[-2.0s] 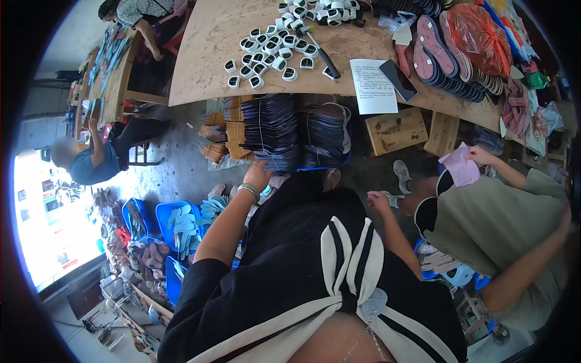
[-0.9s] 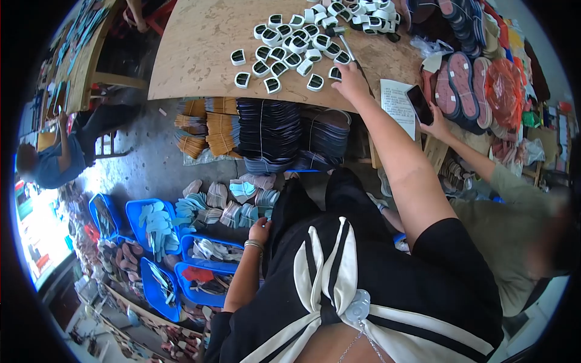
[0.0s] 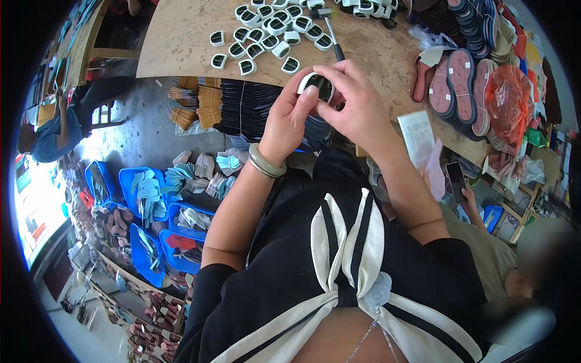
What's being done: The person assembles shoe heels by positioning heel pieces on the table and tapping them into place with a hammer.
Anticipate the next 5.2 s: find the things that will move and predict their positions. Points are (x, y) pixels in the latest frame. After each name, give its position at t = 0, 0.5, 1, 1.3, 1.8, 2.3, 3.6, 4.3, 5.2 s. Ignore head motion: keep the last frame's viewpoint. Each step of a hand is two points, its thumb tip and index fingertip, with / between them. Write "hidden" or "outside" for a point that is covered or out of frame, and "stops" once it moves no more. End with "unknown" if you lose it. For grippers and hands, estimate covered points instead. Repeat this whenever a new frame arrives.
small mallet with black and yellow head: (331, 34) (331, 34) (331, 34) (331, 34) (331, 34) (331, 34) (344, 86) (335, 92) (368, 102)
white heel block with dark hollow core: (317, 88) (336, 107) (342, 126) (352, 138) (368, 148) (332, 120) (314, 77) (314, 78) (305, 60)
left hand: (309, 87)/(316, 71) (306, 95)/(341, 89) (349, 138)/(347, 99) (354, 154)/(349, 99) (360, 169)/(353, 108) (338, 133)/(330, 100) (317, 86)/(309, 74) (316, 87)/(309, 76) (314, 78)/(297, 58)
right hand: (320, 102)/(316, 70) (339, 124)/(342, 86) (344, 138)/(351, 106) (349, 149)/(364, 116) (367, 163)/(366, 117) (349, 122)/(337, 109) (346, 102)/(342, 106) (339, 104)/(340, 109) (366, 117)/(360, 121)

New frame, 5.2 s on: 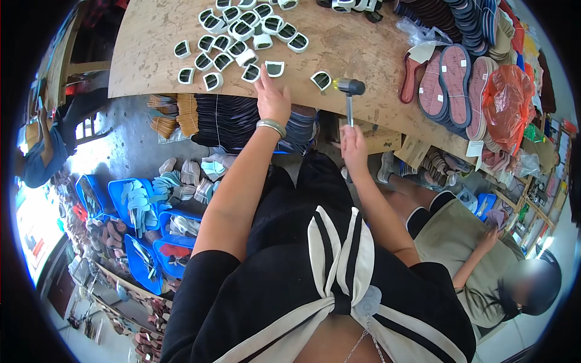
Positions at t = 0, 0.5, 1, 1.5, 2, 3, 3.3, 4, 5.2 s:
small mallet with black and yellow head: (350, 111) (338, 99) (341, 91) (344, 97) (345, 100) (358, 111) (355, 107) (364, 117) (353, 106)
white heel block with dark hollow core: (321, 80) (318, 82) (321, 80) (321, 80) (321, 79) (327, 82) (332, 82) (338, 89) (333, 88)
left hand: (287, 87)/(266, 67) (324, 90)/(312, 76) (324, 92)/(312, 77) unknown
right hand: (348, 128)/(340, 133) (342, 112)/(345, 120) (343, 104)/(346, 112) (345, 109)/(349, 115) (343, 115)/(345, 122) (356, 126)/(349, 135) (353, 123)/(346, 128) (360, 132)/(353, 137) (347, 117)/(353, 110)

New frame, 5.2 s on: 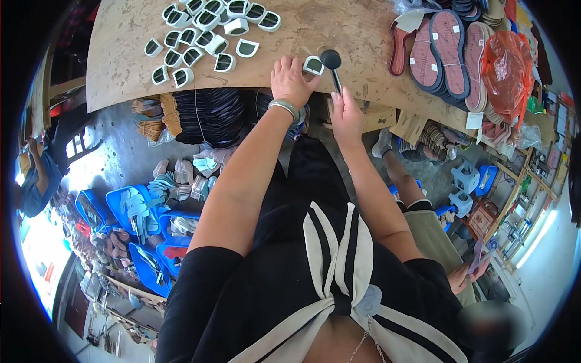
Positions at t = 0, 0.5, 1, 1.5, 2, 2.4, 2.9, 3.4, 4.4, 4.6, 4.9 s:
small mallet with black and yellow head: (337, 83) (348, 64) (347, 55) (353, 58) stops
white heel block with dark hollow core: (313, 65) (315, 66) (317, 90) (325, 247) (309, 302) (307, 303) (338, 293) (347, 267) (372, 267) (367, 281) (372, 276)
left hand: (315, 79)/(302, 63) (322, 75)/(308, 53) (290, 92)/(340, 95) (282, 331)/(357, 274) outside/(342, 319) outside/(339, 323) (299, 353)/(365, 319) (304, 296)/(370, 294) (368, 337)/(397, 296) (363, 342)/(391, 300) (375, 339)/(406, 294)
right hand: (331, 95)/(337, 87) (348, 78)/(354, 70) (358, 87)/(358, 51) (317, 319)/(330, 289) (286, 343)/outside (288, 343)/(295, 362) (314, 361)/(328, 330) (328, 345)/(335, 313) (357, 299)/(413, 312) (350, 316)/(402, 339) (358, 315)/(409, 326)

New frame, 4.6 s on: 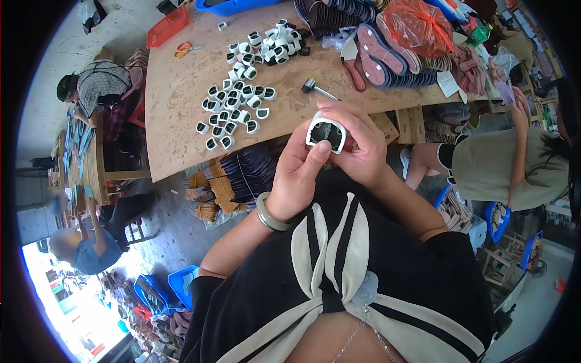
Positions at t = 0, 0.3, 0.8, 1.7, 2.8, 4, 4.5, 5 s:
small mallet with black and yellow head: (327, 93) (327, 93) (327, 93) (327, 93) (327, 93) (327, 93) (322, 92) (321, 107)
white heel block with dark hollow core: (326, 133) (329, 130) (336, 130) (328, 119) (266, 103) stops
white heel block with dark hollow core: hidden hidden hidden hidden hidden (279, 118) (297, 114) (297, 114)
left hand: (325, 143)/(328, 119) (338, 146)/(330, 111) (351, 148)/(339, 110) (361, 20)/(373, 20) (151, 107)/(162, 100) (287, 121)/(273, 110) (304, 117)/(292, 110) (303, 118)/(292, 112)
right hand: (318, 144)/(325, 111) (321, 140)/(328, 109) (332, 138)/(335, 110) (326, 129)/(325, 112) (269, 108)/(269, 99) (288, 123)/(273, 110) (318, 94)/(323, 91) (319, 106)/(322, 110)

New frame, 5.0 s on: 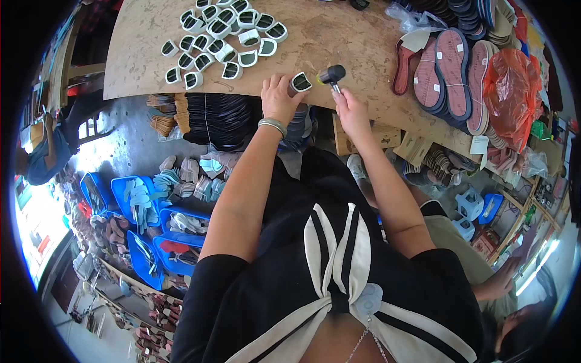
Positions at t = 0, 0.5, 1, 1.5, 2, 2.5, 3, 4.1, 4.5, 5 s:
small mallet with black and yellow head: (338, 93) (327, 98) (325, 94) (330, 77) (322, 85) (332, 92) (364, 65) (368, 63) (364, 73) (337, 89)
white heel block with dark hollow core: (300, 83) (300, 82) (300, 82) (300, 83) (301, 83) (301, 83) (213, 44) hidden hidden hidden
white heel block with dark hollow core: hidden hidden hidden hidden hidden hidden hidden (299, 81) (300, 93) (300, 89)
left hand: (305, 92)/(295, 76) (305, 93)/(295, 77) (302, 94)/(295, 76) (303, 94)/(291, 78) (301, 92)/(291, 78) (301, 95)/(293, 79) (222, 53)/(199, 38) (309, 88)/(299, 68) (298, 109)/(302, 80) (303, 100)/(295, 82)
right hand: (335, 92)/(336, 95) (322, 98)/(326, 95) (319, 96)/(323, 91) (323, 77)/(326, 70) (317, 88)/(317, 81) (328, 94)/(331, 89) (359, 65)/(362, 61) (362, 63)/(366, 59) (361, 72)/(356, 70) (334, 91)/(332, 84)

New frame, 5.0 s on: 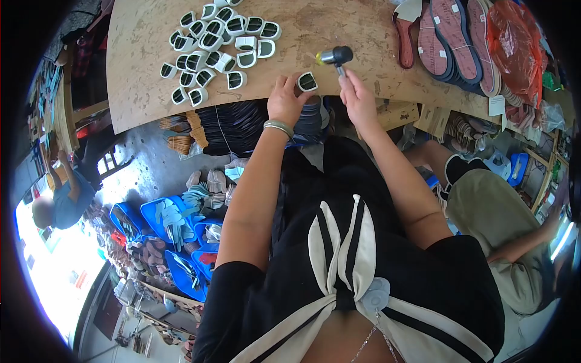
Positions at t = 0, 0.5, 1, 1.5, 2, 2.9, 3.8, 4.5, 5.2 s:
small mallet with black and yellow head: (343, 75) (332, 89) (345, 98) (328, 75) (351, 52) (365, 53) (353, 72) (345, 74) (342, 73)
white heel block with dark hollow core: (307, 83) (307, 82) (307, 82) (307, 81) (279, 68) hidden hidden hidden hidden
white heel block with dark hollow core: hidden hidden hidden hidden hidden outside (307, 71) (312, 76) (311, 76)
left hand: (313, 93)/(300, 76) (312, 92)/(300, 76) (311, 93)/(299, 78) (311, 93)/(300, 78) (290, 78)/(272, 66) outside (315, 83)/(297, 61) (319, 86)/(307, 68) (319, 85)/(305, 69)
right hand: (341, 78)/(337, 71) (330, 92)/(332, 85) (338, 100)/(340, 91) (328, 80)/(328, 72) (345, 54)/(340, 55) (364, 51)/(355, 49) (351, 76)/(347, 72) (344, 78)/(342, 73) (341, 79)/(343, 68)

